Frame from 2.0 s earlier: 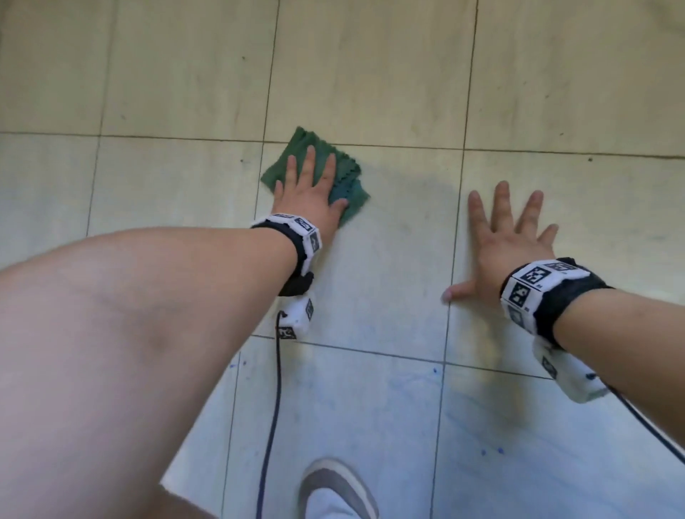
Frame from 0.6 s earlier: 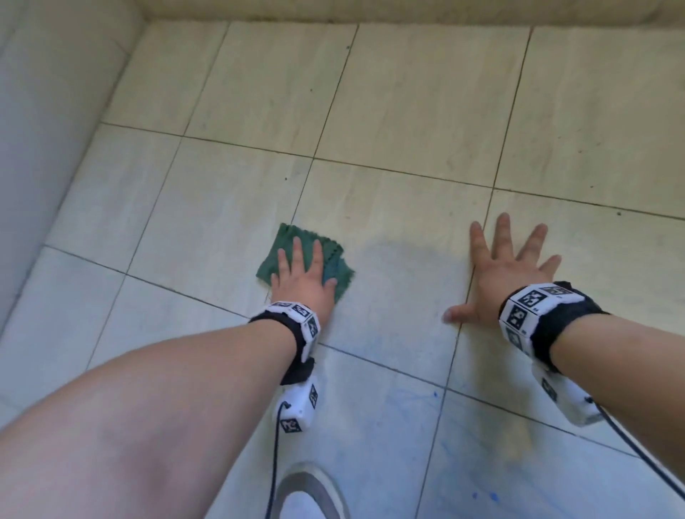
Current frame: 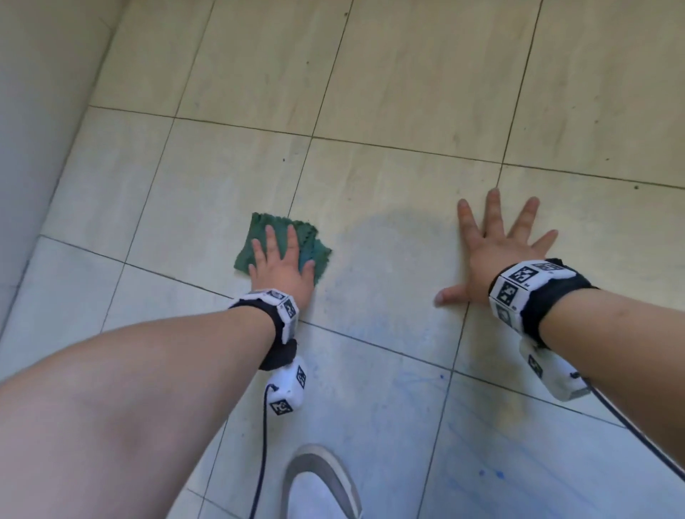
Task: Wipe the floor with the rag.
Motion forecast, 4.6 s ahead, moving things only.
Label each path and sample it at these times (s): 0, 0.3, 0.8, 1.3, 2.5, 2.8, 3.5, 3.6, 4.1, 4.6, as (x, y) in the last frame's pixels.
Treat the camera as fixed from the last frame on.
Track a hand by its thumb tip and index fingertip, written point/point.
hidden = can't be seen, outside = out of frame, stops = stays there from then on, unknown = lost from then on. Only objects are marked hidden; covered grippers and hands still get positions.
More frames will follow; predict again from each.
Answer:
green rag: (281, 251) (384, 297) (309, 252) (317, 232) (310, 152) (323, 198) (273, 282) (283, 282) (473, 313) (496, 305)
left hand: (310, 261)/(290, 226) (409, 327)/(409, 278) (335, 265)/(317, 229) (346, 241)/(326, 203) (337, 169)/(326, 132) (347, 222)/(342, 179) (301, 293)/(283, 257) (314, 295)/(295, 259) (493, 352)/(505, 301) (519, 346)/(530, 295)
right hand: (429, 305)/(462, 201) (433, 307)/(460, 201) (452, 321)/(459, 209) (432, 318)/(436, 209) (422, 310)/(424, 203) (422, 311)/(421, 202) (431, 317)/(427, 215) (432, 318)/(428, 217) (510, 334)/(519, 234) (531, 341)/(525, 237)

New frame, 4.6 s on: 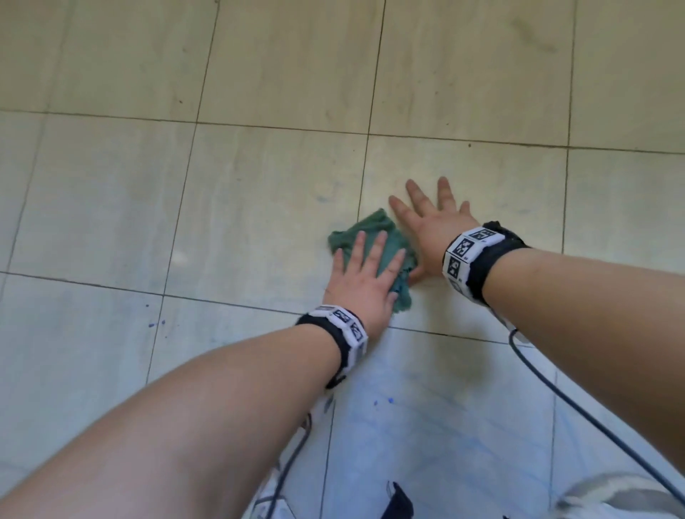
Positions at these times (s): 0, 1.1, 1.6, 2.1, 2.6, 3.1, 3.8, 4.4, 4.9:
green rag: (374, 259) (430, 276) (430, 276) (430, 276) (430, 276) (430, 276) (430, 276) (432, 279) (444, 343)

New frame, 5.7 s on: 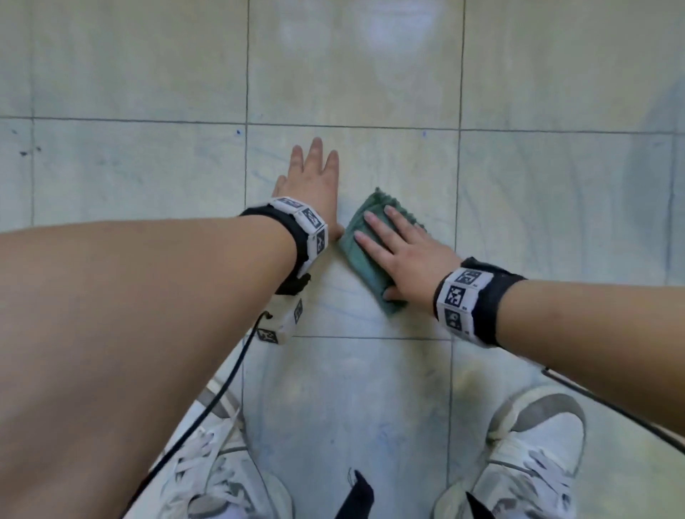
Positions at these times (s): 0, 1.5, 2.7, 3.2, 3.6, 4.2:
green rag: (382, 248) (425, 280) (438, 256) (466, 172) (589, 132) (624, 151)
left hand: (342, 224)/(328, 147) (364, 275)/(355, 187) (373, 269)/(363, 178) (420, 220)/(411, 131) (419, 222)/(409, 135) (436, 219)/(428, 131)
right hand: (383, 295)/(361, 225) (419, 316)/(410, 241) (412, 296)/(419, 221) (427, 218)/(443, 142) (518, 159)/(585, 103) (549, 173)/(620, 117)

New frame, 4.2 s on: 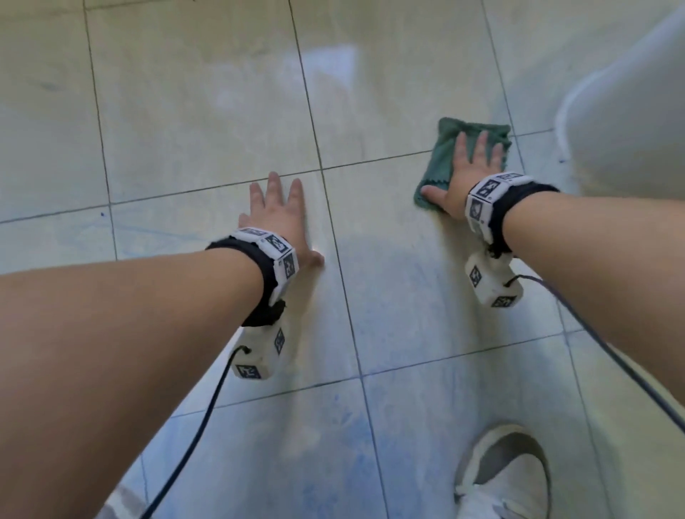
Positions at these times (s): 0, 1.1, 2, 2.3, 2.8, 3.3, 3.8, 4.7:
green rag: (464, 164) (391, 242) (442, 255) (482, 262) (496, 249) (441, 281) (434, 289) (397, 316)
left hand: (320, 258)/(293, 178) (345, 265)/(333, 182) (350, 308)/(342, 219) (350, 306)/(344, 218) (349, 306)/(345, 219) (350, 306)/(344, 220) (349, 306)/(345, 227) (346, 310)/(349, 230)
right hand: (420, 193)/(464, 133) (372, 288)/(380, 215) (410, 290)/(440, 221) (435, 286)/(483, 227) (449, 275)/(496, 212) (409, 307)/(442, 243) (402, 308)/(422, 255) (376, 360)/(389, 289)

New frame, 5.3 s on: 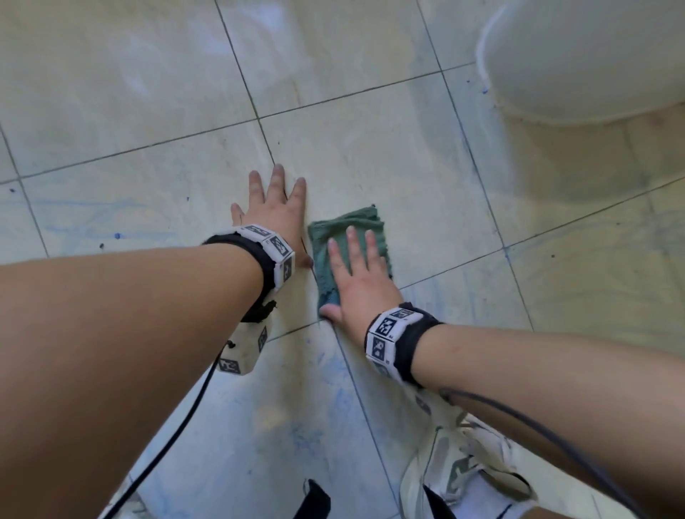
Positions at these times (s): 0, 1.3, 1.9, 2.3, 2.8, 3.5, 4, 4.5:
green rag: (349, 260) (389, 88) (187, 224) (192, 225) (43, 254) (3, 205) outside (157, 175)
left hand: (309, 261)/(296, 178) (308, 259)/(295, 177) (217, 285)/(179, 225) (239, 237)/(203, 188) (104, 252)/(44, 209) (68, 209)/(14, 159) (25, 211)/outside (183, 197)/(177, 151)
right hand: (317, 308)/(332, 238) (347, 131)/(376, 64) (213, 280)/(176, 224) (240, 233)/(224, 166) (172, 276)/(169, 178) (171, 280)/(163, 171) (171, 282)/(159, 171) (171, 277)/(191, 171)

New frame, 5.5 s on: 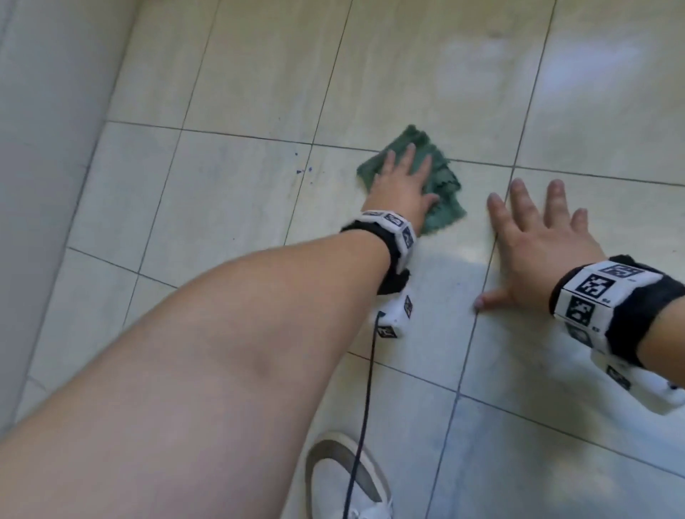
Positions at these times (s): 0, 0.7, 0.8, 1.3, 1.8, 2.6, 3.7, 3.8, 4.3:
green rag: (412, 180) (370, 203) (364, 188) (271, 176) (389, 213) (442, 270) (394, 265) (444, 290) (381, 279)
left hand: (435, 196)/(427, 154) (389, 213)/(383, 175) (381, 199)/(376, 162) (282, 168)/(262, 151) (406, 221)/(394, 184) (447, 298)/(474, 257) (415, 290)/(421, 243) (462, 320)/(478, 272) (399, 300)/(402, 253)
right hand: (463, 304)/(497, 191) (458, 305)/(491, 187) (457, 305)/(490, 188) (453, 302)/(490, 184) (454, 305)/(489, 187) (478, 304)/(504, 196) (501, 313)/(518, 194) (505, 309)/(519, 196) (530, 299)/(533, 197)

